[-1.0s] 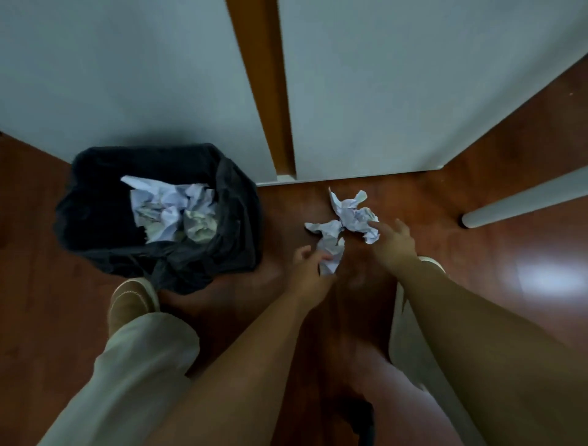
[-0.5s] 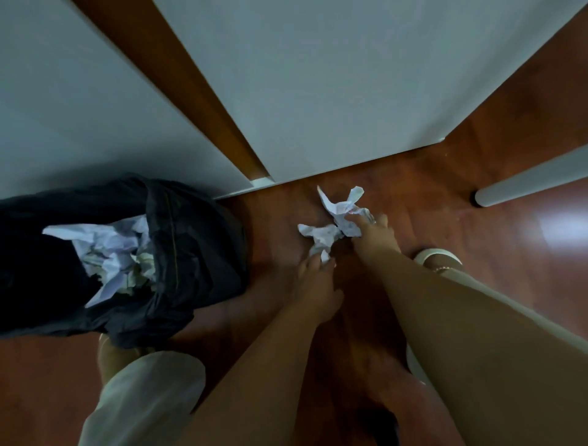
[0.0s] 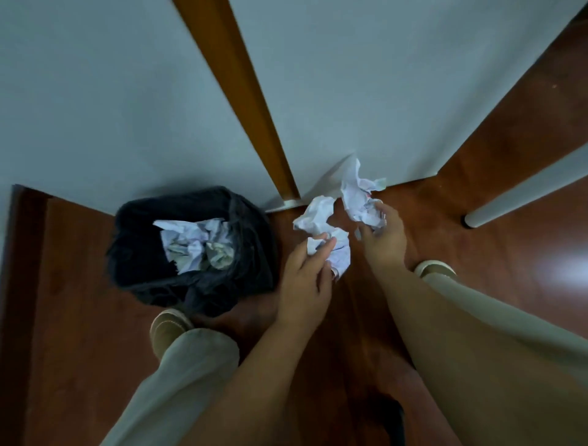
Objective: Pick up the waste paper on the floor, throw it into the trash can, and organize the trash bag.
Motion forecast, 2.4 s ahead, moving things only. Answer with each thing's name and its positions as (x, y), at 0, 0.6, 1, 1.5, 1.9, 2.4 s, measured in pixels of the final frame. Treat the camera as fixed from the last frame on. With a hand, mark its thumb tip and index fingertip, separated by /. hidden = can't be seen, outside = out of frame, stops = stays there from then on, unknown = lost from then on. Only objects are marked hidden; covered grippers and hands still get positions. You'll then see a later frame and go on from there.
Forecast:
crumpled white paper: (324, 234) (48, 244) (139, 235) stops
crumpled white paper: (361, 196) (141, 199) (184, 223) stops
trash can with black bag: (193, 248) (193, 248) (186, 255) (287, 240) (410, 198) (458, 177)
left hand: (325, 260)/(331, 234) (81, 255)/(90, 241) (118, 275)/(120, 263) (229, 265)/(230, 267) (368, 223)/(349, 212) (413, 198)/(405, 180)
right hand: (359, 225)/(371, 203) (169, 248)/(187, 202) (226, 243)/(238, 231) (350, 219)/(347, 210) (523, 183)/(522, 164) (559, 185)/(569, 165)

